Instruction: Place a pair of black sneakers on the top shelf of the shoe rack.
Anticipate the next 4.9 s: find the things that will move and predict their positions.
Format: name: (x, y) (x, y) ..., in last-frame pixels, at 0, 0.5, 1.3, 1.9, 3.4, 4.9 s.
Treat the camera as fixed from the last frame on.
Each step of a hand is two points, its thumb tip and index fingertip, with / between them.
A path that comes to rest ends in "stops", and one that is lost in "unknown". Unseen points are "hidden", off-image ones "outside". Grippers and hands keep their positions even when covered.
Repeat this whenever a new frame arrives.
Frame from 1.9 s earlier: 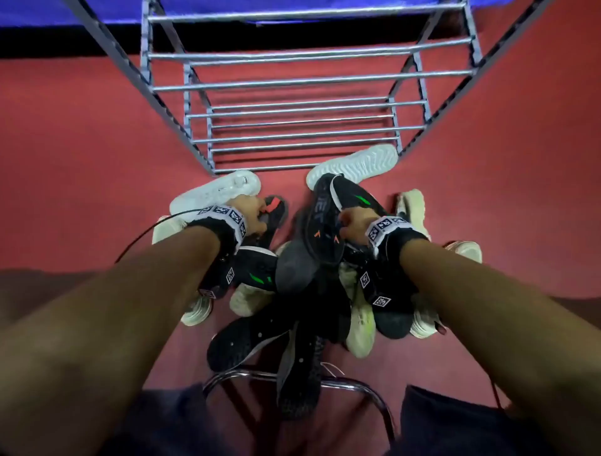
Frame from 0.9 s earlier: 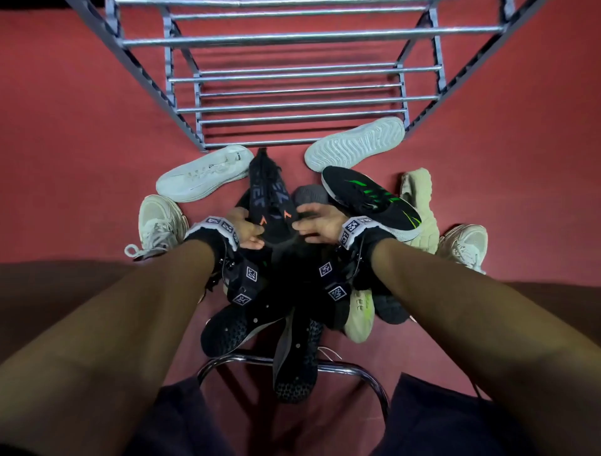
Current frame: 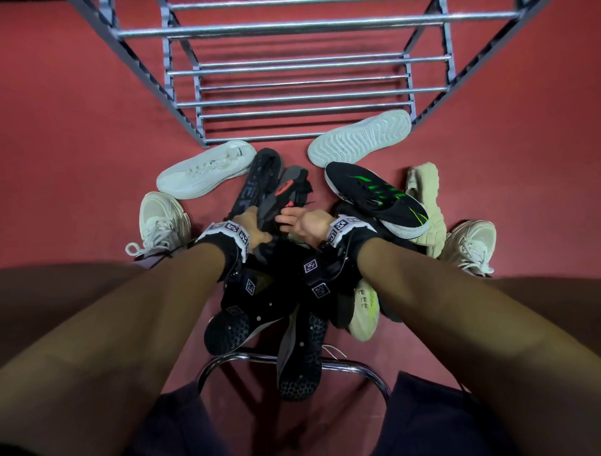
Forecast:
black sneaker with orange chevrons: (257, 183) (257, 183) (257, 183) (257, 183) (260, 201) hidden
black sneaker with orange chevrons: (313, 241) (325, 244) (319, 242) (339, 228) (325, 207) outside
black sneaker with red heel tab: (284, 199) (280, 203) (278, 213) (284, 219) (290, 228) (290, 228)
left hand: (278, 240)/(265, 222) (261, 229)/(263, 208) (257, 241)/(261, 220) (270, 244)/(273, 229) (238, 224)/(238, 194) unknown
right hand: (294, 230)/(284, 218) (332, 227)/(330, 224) (318, 277)/(341, 250) (360, 253)/(352, 248) (333, 239)/(340, 202) outside

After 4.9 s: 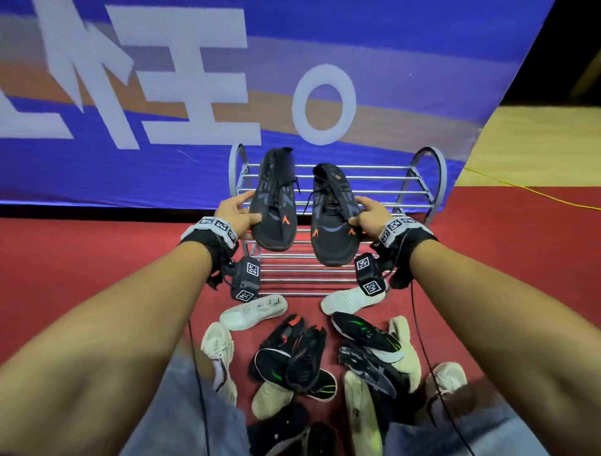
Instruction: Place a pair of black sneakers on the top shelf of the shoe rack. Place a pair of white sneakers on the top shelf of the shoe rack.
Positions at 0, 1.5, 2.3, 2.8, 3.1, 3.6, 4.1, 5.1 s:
black sneaker with orange chevrons: (275, 200) (265, 178) (265, 186) stops
black sneaker with orange chevrons: (334, 214) (299, 182) stops
left hand: (257, 218)/(256, 194) (282, 210)/(264, 181) (282, 233)/(277, 215) (287, 284)/(285, 271) (281, 305)/(279, 296) (280, 317)/(276, 306) stops
right hand: (353, 223)/(346, 202) (281, 203)/(306, 176) (319, 233)/(322, 214) (342, 289)/(341, 278) (345, 312)/(343, 307) (344, 310)/(343, 294) (344, 307)/(341, 293) (341, 317)/(349, 319)

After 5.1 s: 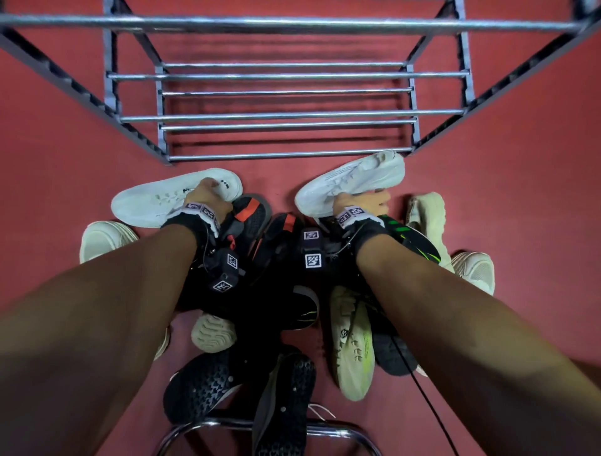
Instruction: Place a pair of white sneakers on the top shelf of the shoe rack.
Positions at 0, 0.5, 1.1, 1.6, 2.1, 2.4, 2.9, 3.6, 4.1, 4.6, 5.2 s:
white sneaker with black lettering: (175, 197) (171, 201) (228, 238) (232, 222) (239, 220) (253, 224) (318, 375) hidden hidden hidden hidden
white sneaker: (350, 182) (341, 193) (312, 224) (308, 230) (308, 233) (340, 221) (529, 303) hidden hidden hidden hidden
left hand: (228, 206)/(215, 186) (221, 179)/(221, 182) (246, 248)/(244, 253) (242, 238)/(221, 238) (251, 227)/(222, 222) (242, 248)/(232, 215) (246, 326)/(224, 211) unknown
right hand: (334, 209)/(346, 205) (350, 202)/(350, 208) (333, 229)/(329, 217) (326, 225)/(321, 222) (325, 231)/(323, 224) (360, 219)/(355, 217) (558, 264)/(498, 221) unknown

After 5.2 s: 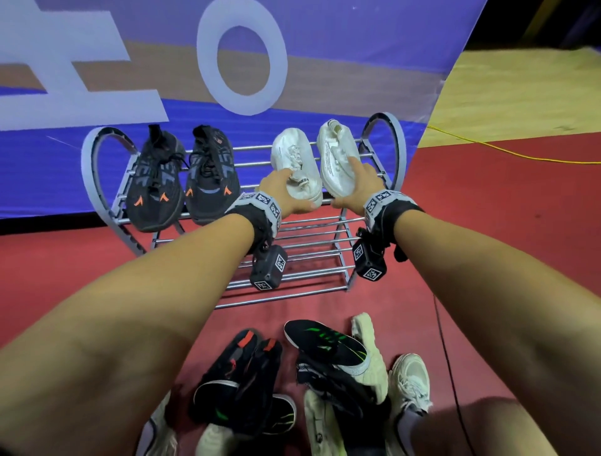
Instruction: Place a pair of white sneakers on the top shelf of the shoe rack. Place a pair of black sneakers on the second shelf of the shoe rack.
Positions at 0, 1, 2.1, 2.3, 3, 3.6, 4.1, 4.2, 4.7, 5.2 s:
black sneaker with red heel tab: (232, 361) (232, 361) (232, 361) (234, 358) (232, 356) (205, 335) (201, 320) (200, 315) (189, 303) (186, 263)
black sneaker with red heel tab: (258, 384) (258, 384) (260, 375) (262, 374) (263, 374) (267, 347) (265, 314) (262, 301) (243, 281) (238, 252)
left hand: (316, 205)/(297, 181) (267, 317)/(258, 295) (219, 377)/(209, 365) (225, 377)/(219, 366) (210, 380)/(207, 371) (179, 342)/(178, 339) (183, 323)/(182, 321) (181, 321)/(180, 321) (173, 308)/(169, 309) (166, 265)/(165, 266)
right hand: (332, 206)/(350, 158) (321, 322)/(324, 297) (258, 387)/(279, 370) (258, 394)/(274, 383) (270, 394)/(270, 377) (276, 352)/(272, 324) (280, 317)/(275, 295) (277, 304)/(272, 283) (262, 281)/(253, 264) (253, 252)/(248, 238)

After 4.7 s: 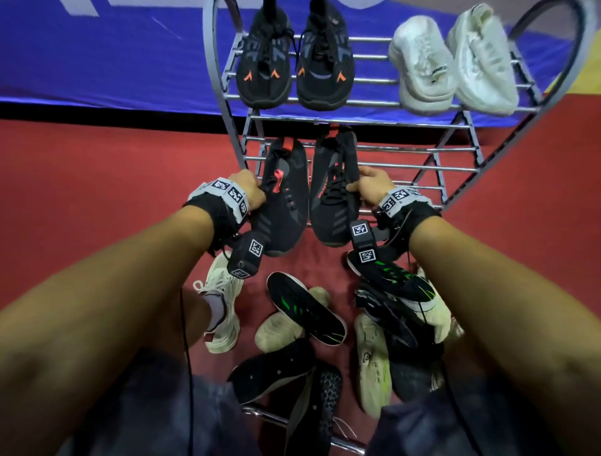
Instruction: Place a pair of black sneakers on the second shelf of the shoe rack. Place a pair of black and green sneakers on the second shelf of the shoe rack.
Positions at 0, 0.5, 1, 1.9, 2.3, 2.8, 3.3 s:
black sneaker with red heel tab: (281, 196) (279, 160) (279, 154) (274, 139) (274, 137) (273, 138) (275, 146)
black sneaker with red heel tab: (334, 186) (330, 156) (324, 151) (319, 138) (318, 138) (319, 140) (326, 146)
left hand: (265, 197)/(260, 199) (259, 158)/(257, 161) (294, 160)/(269, 133) (291, 166)/(267, 133) (288, 168)/(266, 127) (286, 178)/(272, 145) (308, 211)/(302, 188)
right hand: (353, 191)/(346, 173) (345, 162)/(341, 148) (301, 164)/(337, 144) (302, 162)/(332, 131) (301, 163)/(327, 132) (304, 179)/(329, 143) (345, 222)/(349, 200)

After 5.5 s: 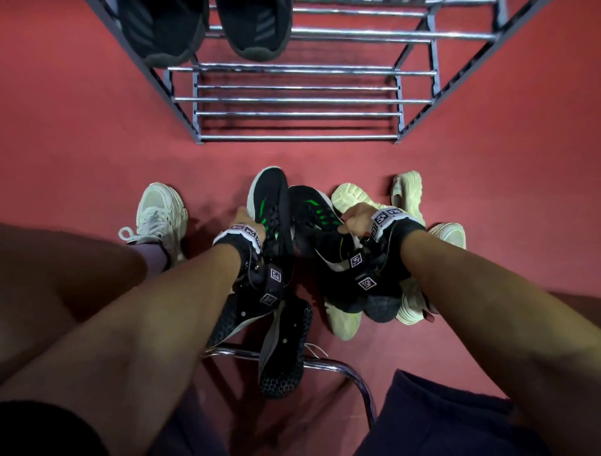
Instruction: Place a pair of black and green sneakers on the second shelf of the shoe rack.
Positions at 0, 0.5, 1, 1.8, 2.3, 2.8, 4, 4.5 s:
black and green sneaker: (270, 221) (298, 201) (353, 93) (363, 16) outside outside stops
black and green sneaker: (319, 226) (363, 187) (426, 88) (423, 12) outside outside outside outside
left hand: (261, 229)/(254, 221) (279, 189)/(259, 165) (317, 71)/(308, 51) outside (369, 110)/(373, 26) (397, 54)/(384, 17) (361, 86)/(360, 47) (294, 194)/(286, 181)
right hand: (339, 228)/(345, 224) (394, 205)/(401, 210) (462, 126)/(459, 112) (443, 16)/(446, 12) (400, 63)/(442, 17) (421, 44)/(459, 12) (427, 79)/(444, 31) (374, 202)/(378, 182)

